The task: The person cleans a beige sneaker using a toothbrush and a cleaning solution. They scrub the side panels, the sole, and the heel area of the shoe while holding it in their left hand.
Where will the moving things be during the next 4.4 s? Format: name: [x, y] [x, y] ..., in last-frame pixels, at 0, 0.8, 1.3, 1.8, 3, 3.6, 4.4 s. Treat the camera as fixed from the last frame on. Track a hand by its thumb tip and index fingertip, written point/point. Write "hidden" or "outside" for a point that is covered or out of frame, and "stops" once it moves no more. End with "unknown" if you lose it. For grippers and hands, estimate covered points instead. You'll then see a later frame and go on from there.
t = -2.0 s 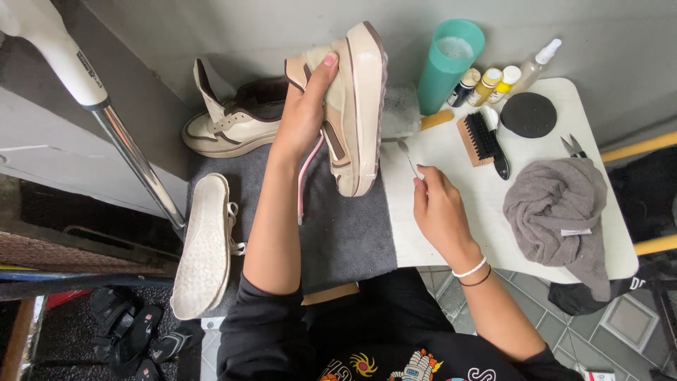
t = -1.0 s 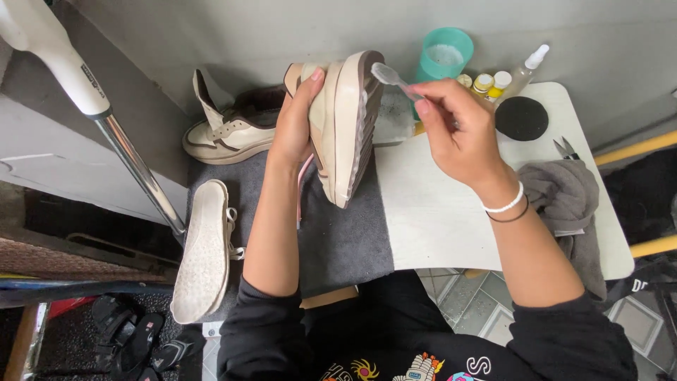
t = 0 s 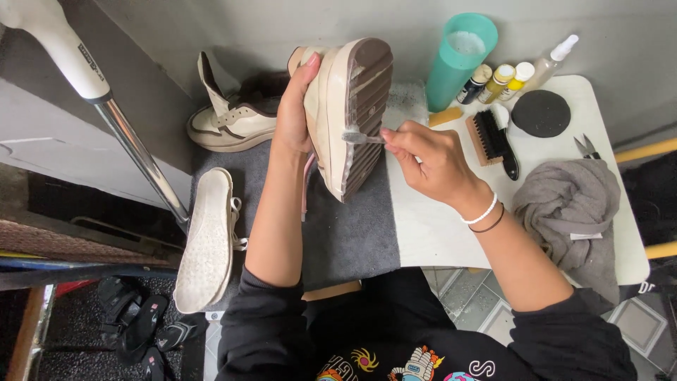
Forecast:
beige sneaker with brown trim: [345, 114] [349, 116] [351, 117] [349, 113] [358, 115] [385, 116] [379, 113]
clear-handled toothbrush: [382, 140] [376, 183] [378, 197] [412, 146] [439, 140] [450, 112] [437, 116]
left hand: [318, 57]/[348, 62] [322, 59]/[348, 66] [328, 59]/[353, 66] [324, 58]/[348, 63] [340, 61]/[352, 61] [376, 66]/[382, 84] [370, 63]/[380, 65]
right hand: [394, 140]/[385, 136] [383, 188]/[380, 185] [387, 201]/[386, 200] [419, 160]/[416, 148] [448, 154]/[443, 144] [464, 108]/[480, 130] [446, 117]/[459, 123]

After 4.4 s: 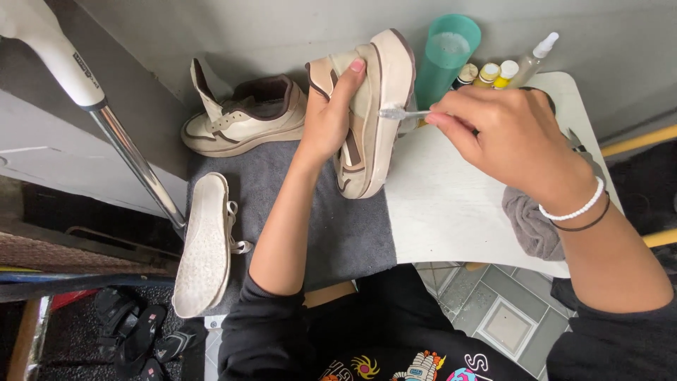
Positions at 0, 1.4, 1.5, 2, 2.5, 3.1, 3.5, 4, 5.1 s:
beige sneaker with brown trim: [369, 112] [379, 117] [373, 116] [363, 109] [363, 109] [363, 110] [361, 108] [361, 109] [352, 109]
clear-handled toothbrush: [425, 113] [430, 112] [441, 95] [420, 125] [414, 131] [412, 128] [406, 150] [406, 166] [410, 152]
left hand: [358, 64]/[368, 66] [371, 70]/[371, 94] [363, 69]/[367, 88] [350, 60]/[358, 51] [348, 60]/[360, 55] [344, 60]/[356, 52] [345, 58]/[354, 49] [345, 59]/[354, 50] [333, 58]/[345, 53]
right hand: [434, 113]/[447, 119] [446, 110]/[464, 131] [456, 94]/[477, 111] [434, 124]/[454, 136] [422, 129]/[449, 137] [420, 128]/[442, 138] [415, 148]/[440, 157] [413, 166]/[439, 171] [417, 151]/[435, 157]

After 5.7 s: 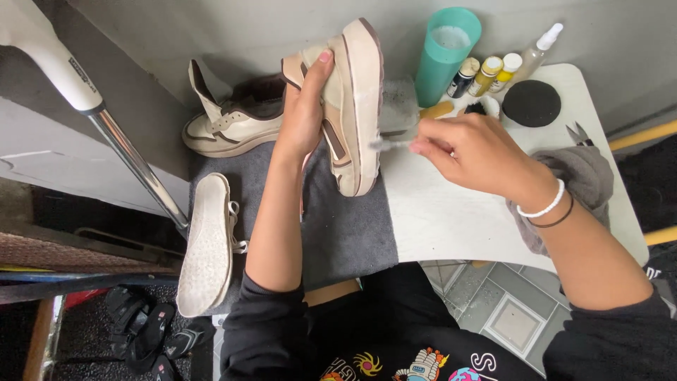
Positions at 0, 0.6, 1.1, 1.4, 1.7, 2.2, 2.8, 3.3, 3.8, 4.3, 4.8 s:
clear-handled toothbrush: [408, 144] [406, 120] [405, 132] [411, 111] [415, 100] [409, 110] [415, 109] [412, 96] [418, 99] [394, 149] [408, 78]
left hand: [326, 55]/[336, 47] [332, 62]/[341, 50] [330, 56]/[343, 46] [332, 59]/[338, 44] [335, 58]/[345, 46] [337, 59]/[351, 50] [339, 62]/[354, 49] [329, 57]/[340, 48] [332, 58]/[340, 44] [321, 54]/[331, 49] [331, 55]/[339, 56]
right hand: [415, 145]/[444, 153] [415, 120]/[442, 132] [412, 136]/[435, 144] [419, 111]/[439, 123] [421, 103]/[456, 117] [419, 110]/[453, 122] [426, 109]/[457, 124] [422, 96]/[440, 106] [427, 104]/[448, 114] [402, 153]/[424, 159] [423, 81]/[447, 89]

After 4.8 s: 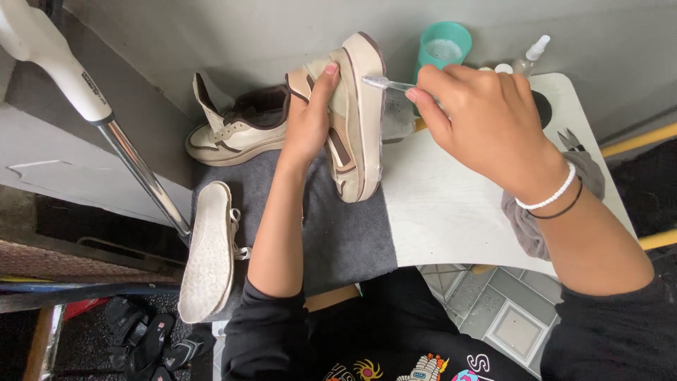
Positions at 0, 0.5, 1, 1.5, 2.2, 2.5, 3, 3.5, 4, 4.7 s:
beige sneaker with brown trim: [350, 116] [350, 115] [347, 115] [349, 116] [340, 114] [339, 114] [338, 114] [341, 113] [342, 114] [333, 113]
clear-handled toothbrush: [404, 87] [394, 120] [393, 157] [417, 115] [390, 161] [393, 178] [395, 142] [399, 181] [389, 176] [381, 154]
left hand: [330, 66]/[338, 67] [332, 67]/[344, 62] [327, 67]/[339, 62] [331, 68]/[341, 63] [315, 65]/[321, 56] [314, 64]/[321, 55] [313, 66]/[322, 58] [317, 64]/[323, 56] [317, 65]/[329, 62] [311, 65]/[318, 61]
right hand: [418, 89]/[441, 97] [404, 121]/[434, 135] [403, 159]/[430, 168] [424, 118]/[435, 127] [397, 161]/[418, 166] [402, 182]/[415, 184] [401, 145]/[414, 149] [405, 184]/[423, 188] [396, 180]/[413, 185] [385, 161]/[382, 158]

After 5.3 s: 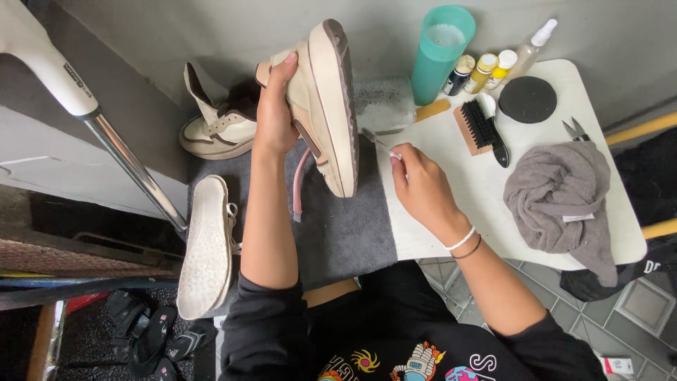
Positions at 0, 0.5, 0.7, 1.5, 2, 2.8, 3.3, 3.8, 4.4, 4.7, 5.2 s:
beige sneaker with brown trim: [320, 106] [320, 107] [322, 108] [341, 120] [334, 132] [319, 148] [311, 149] [306, 144] [306, 140] [303, 137] [299, 133]
clear-handled toothbrush: [387, 149] [406, 161] [419, 178] [438, 175] [412, 142] [383, 163] [358, 179] [346, 197] [349, 193] [350, 187] [363, 186]
left hand: [292, 57]/[318, 56] [292, 57]/[318, 53] [296, 57]/[322, 54] [334, 69]/[314, 50] [325, 93]/[302, 79] [290, 121]/[279, 107] [278, 122]/[269, 106] [271, 119]/[265, 105] [265, 109]/[261, 96] [262, 104]/[266, 96] [253, 95]/[275, 103]
right hand: [396, 162]/[394, 158] [414, 174]/[413, 172] [424, 191]/[422, 186] [444, 190]/[443, 181] [425, 160]/[412, 144] [396, 176]/[383, 173] [370, 192]/[359, 192] [358, 205]/[350, 205] [362, 202]/[352, 204] [360, 197]/[350, 198] [374, 197]/[363, 195]

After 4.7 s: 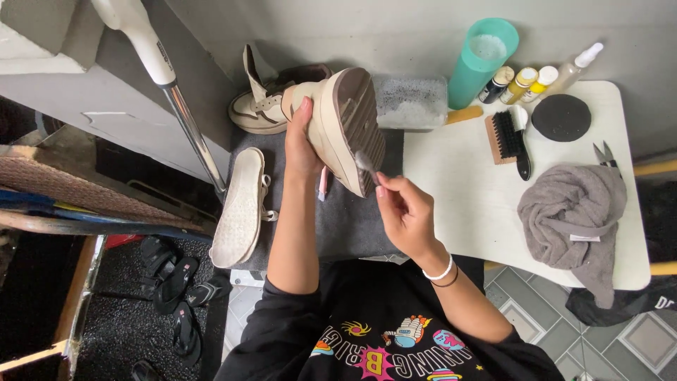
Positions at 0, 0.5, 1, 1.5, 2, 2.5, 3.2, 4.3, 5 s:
beige sneaker with brown trim: [340, 126] [337, 123] [342, 123] [343, 121] [342, 120] [340, 119] [342, 115] [349, 112] [360, 115]
clear-handled toothbrush: [374, 177] [386, 177] [384, 170] [378, 183] [386, 182] [378, 189] [384, 193] [362, 190] [328, 182]
left hand: [309, 93]/[312, 85] [304, 86]/[320, 94] [312, 88]/[318, 87] [314, 88]/[313, 80] [313, 85]/[312, 79] [309, 83]/[312, 78] [313, 81]/[335, 75] [327, 81]/[347, 77] [343, 80]/[352, 81]
right hand: [382, 187]/[373, 186] [394, 189]/[385, 185] [392, 181]/[384, 178] [386, 195]/[377, 192] [395, 195]/[386, 191] [386, 202]/[379, 202] [387, 207]/[383, 205] [367, 201]/[360, 195] [340, 198]/[331, 191]

